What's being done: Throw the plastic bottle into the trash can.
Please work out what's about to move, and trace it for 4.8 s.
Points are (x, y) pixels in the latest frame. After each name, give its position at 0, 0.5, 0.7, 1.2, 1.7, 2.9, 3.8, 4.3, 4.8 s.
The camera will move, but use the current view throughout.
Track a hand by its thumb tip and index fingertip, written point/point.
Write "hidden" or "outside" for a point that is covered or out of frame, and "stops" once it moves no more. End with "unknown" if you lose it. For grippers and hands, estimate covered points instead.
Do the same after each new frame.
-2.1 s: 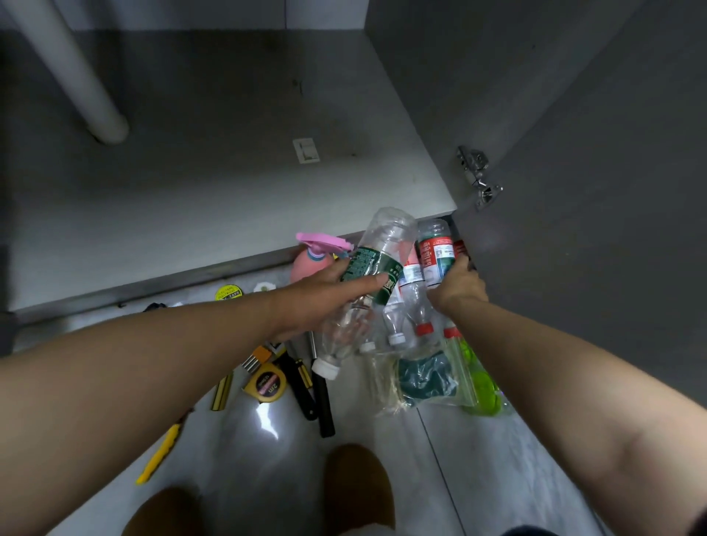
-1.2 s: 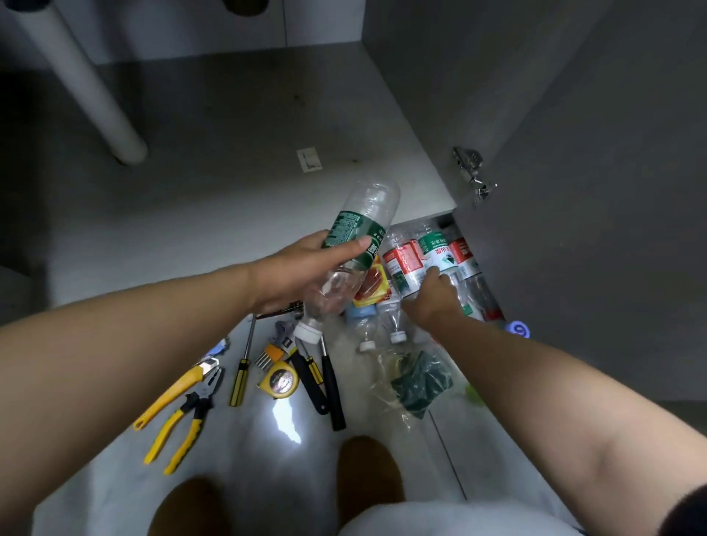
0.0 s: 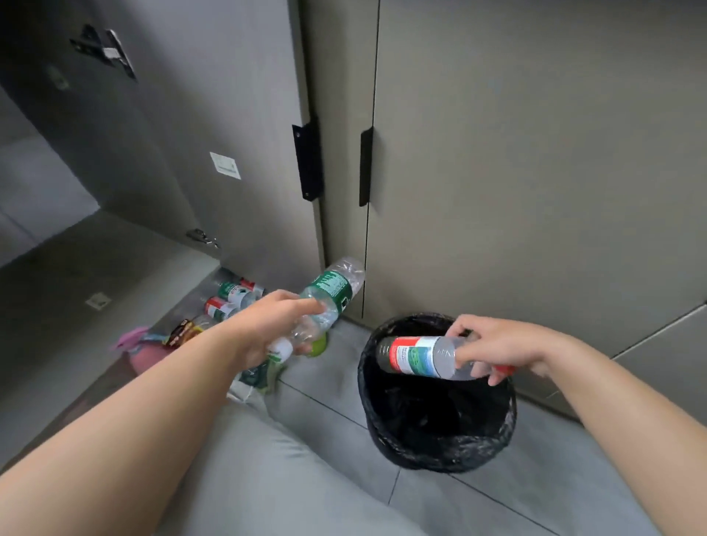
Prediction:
clear bottle with dark green label and white cap: (324, 301) (310, 306) (313, 304) (341, 301) (344, 285) (393, 391) hidden hidden hidden
clear bottle with red label and red cap: (436, 357) (405, 413) (408, 379) (393, 369) stops
red and yellow battery package: (186, 333) (186, 333) (186, 333) (186, 333) (186, 333) (186, 333) (186, 333) (173, 340) (148, 400)
left hand: (327, 308)/(314, 306) (312, 310)/(297, 308) (316, 310)/(298, 303) (329, 303)/(321, 287) (338, 279)/(330, 260) (308, 306)/(320, 304) (141, 366)/(150, 362) (157, 393)/(164, 386) (166, 390)/(168, 390)
right hand: (457, 362)/(449, 347) (404, 411)/(402, 394) (409, 380)/(416, 361) (395, 378)/(401, 352) (389, 300)/(374, 265) (396, 391)/(388, 381) (218, 367)/(217, 360) (182, 348)/(194, 329) (186, 382)/(194, 369)

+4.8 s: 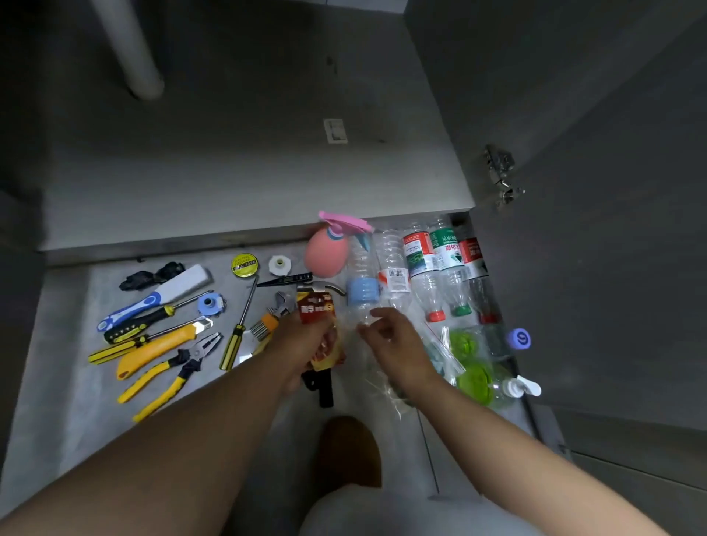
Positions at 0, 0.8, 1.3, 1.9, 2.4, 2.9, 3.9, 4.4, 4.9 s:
red and yellow battery package: (319, 327) (320, 315) (562, 364) outside outside outside outside outside hidden
clear bottle with blue label: (362, 281) (372, 280) outside outside outside outside stops
left hand: (335, 320)/(338, 325) (328, 299)/(324, 304) (583, 335)/(557, 337) outside outside outside outside (507, 297)/(496, 300) (348, 298)/(353, 299)
right hand: (356, 331)/(368, 316) (364, 299)/(392, 296) outside outside outside outside outside (614, 479)/(597, 474) (389, 301)/(418, 284)

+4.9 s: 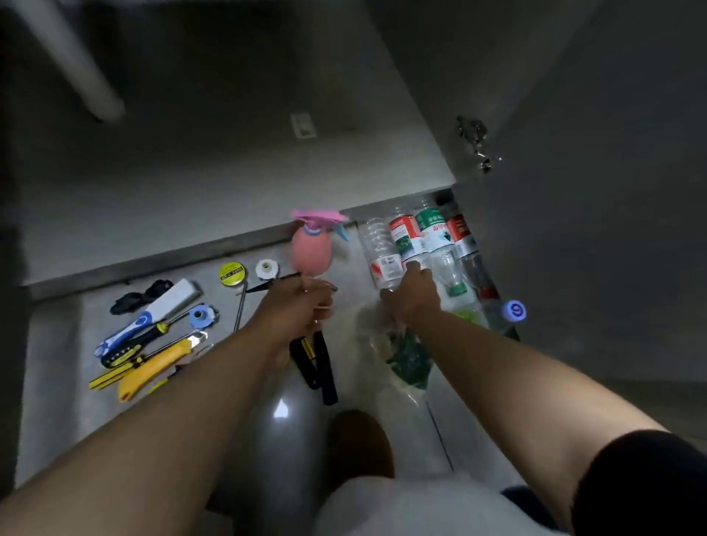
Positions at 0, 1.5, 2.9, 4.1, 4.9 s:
clear bottle with white and orange label and white cap: (384, 263) (328, 340) outside hidden outside
clear bottle with red label and red cap: (409, 241) (401, 250) outside outside outside
left hand: (331, 293)/(336, 293) (344, 307)/(347, 328) outside outside outside
right hand: (379, 290)/(407, 269) (393, 262)/(433, 258) outside outside outside

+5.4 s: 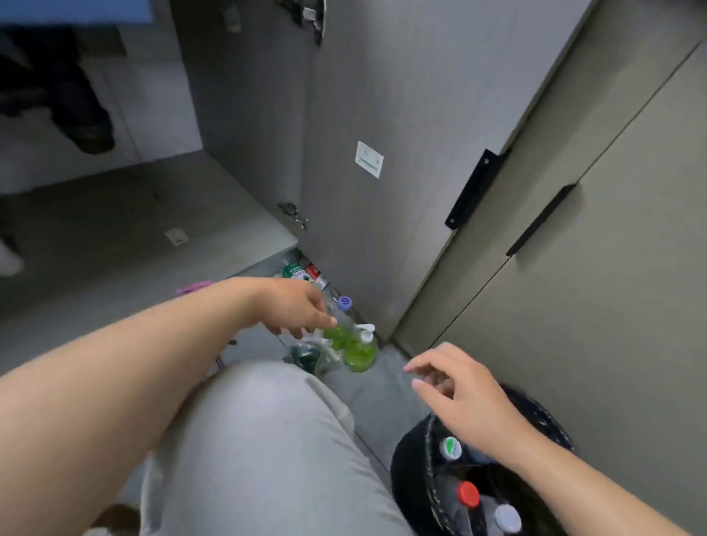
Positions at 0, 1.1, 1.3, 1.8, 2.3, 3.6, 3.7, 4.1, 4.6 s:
clear bottle with green-white label and green cap: (298, 275) (272, 296) (240, 322) (231, 350) (240, 343) (364, 295) (404, 314) (472, 359) (463, 355)
clear bottle with red label and red cap: (318, 277) (318, 277) (318, 277) (311, 278) (300, 287) (436, 327) (483, 360) (578, 483) (547, 487)
left hand: (337, 320)/(326, 321) (234, 326)/(239, 332) (235, 312)/(249, 326) (235, 334)/(243, 343) (244, 331)/(250, 338) (374, 303)/(369, 296) (400, 325)/(398, 313) (456, 381)/(449, 339) (450, 372)/(440, 334)
right hand: (419, 388)/(409, 381) (257, 312)/(274, 315) (240, 348)/(241, 353) (296, 300)/(313, 278) (296, 311)/(313, 282) (450, 315)/(459, 304) (491, 334)/(503, 324) (580, 439)/(586, 439) (555, 452)/(545, 441)

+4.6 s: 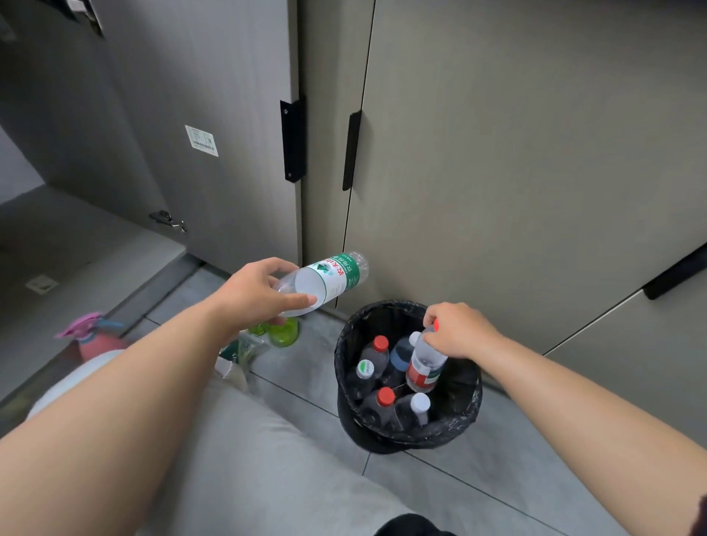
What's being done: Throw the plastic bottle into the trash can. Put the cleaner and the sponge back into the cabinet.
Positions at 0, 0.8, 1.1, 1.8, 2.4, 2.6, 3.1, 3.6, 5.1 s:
clear bottle with green-white label and green cap: (320, 282) (342, 296) (341, 300) (398, 352) (399, 375) (396, 373) (394, 370) (376, 373) hidden
clear bottle with red label and red cap: (426, 360) (422, 388) (422, 388) (422, 388) (422, 388) (422, 388) (422, 388) (422, 388) hidden
pump bottle of green cleaner: (283, 330) (283, 330) (283, 330) (283, 330) (283, 330) (283, 330) (283, 330) (283, 330) (176, 307)
left hand: (316, 300)/(305, 274) (331, 297)/(322, 273) (345, 296)/(331, 283) (331, 282)/(329, 286) (326, 285)/(328, 290) (324, 286)/(326, 291) (316, 288)/(317, 293) (288, 290)/(289, 295) (79, 333)/(88, 330)
right hand: (432, 334)/(426, 330) (405, 304)/(397, 284) (328, 320)/(320, 262) (396, 352)/(411, 336) (397, 375)/(419, 358) (397, 374)/(413, 356) (395, 349)/(411, 348) (341, 313)/(340, 297) (172, 268)/(171, 272)

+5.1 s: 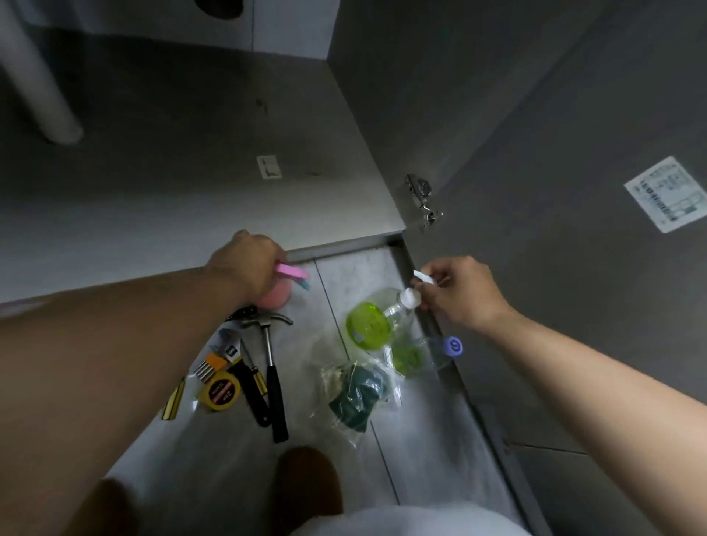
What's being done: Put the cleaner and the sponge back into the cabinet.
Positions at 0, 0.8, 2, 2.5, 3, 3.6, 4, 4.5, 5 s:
pump bottle of green cleaner: (379, 318) (379, 254) stops
pink spray bottle: (275, 287) (303, 284) (391, 284) (389, 289) stops
blue-capped bottle of green cleaner: (423, 354) (423, 354) (423, 354) (420, 357) (400, 306) (355, 260) (361, 259) stops
clear plastic bag of sponges: (356, 395) (356, 395) (356, 395) (356, 395) (356, 395) (356, 395) (356, 395) (365, 393) (356, 357)
left hand: (280, 269)/(285, 267) (311, 268)/(317, 259) (297, 269)/(312, 273) (307, 272)/(317, 276) (295, 273)/(304, 277) (283, 289)/(294, 292) (312, 334)/(313, 330) (366, 397)/(349, 363) (348, 323)/(329, 338)
right hand: (422, 286)/(423, 295) (406, 237)/(405, 229) (427, 265)/(442, 276) (432, 321)/(452, 313) (410, 285)/(405, 273) (374, 239)/(368, 233) (384, 273)/(393, 251) (371, 389)/(353, 395) (372, 345)/(345, 347)

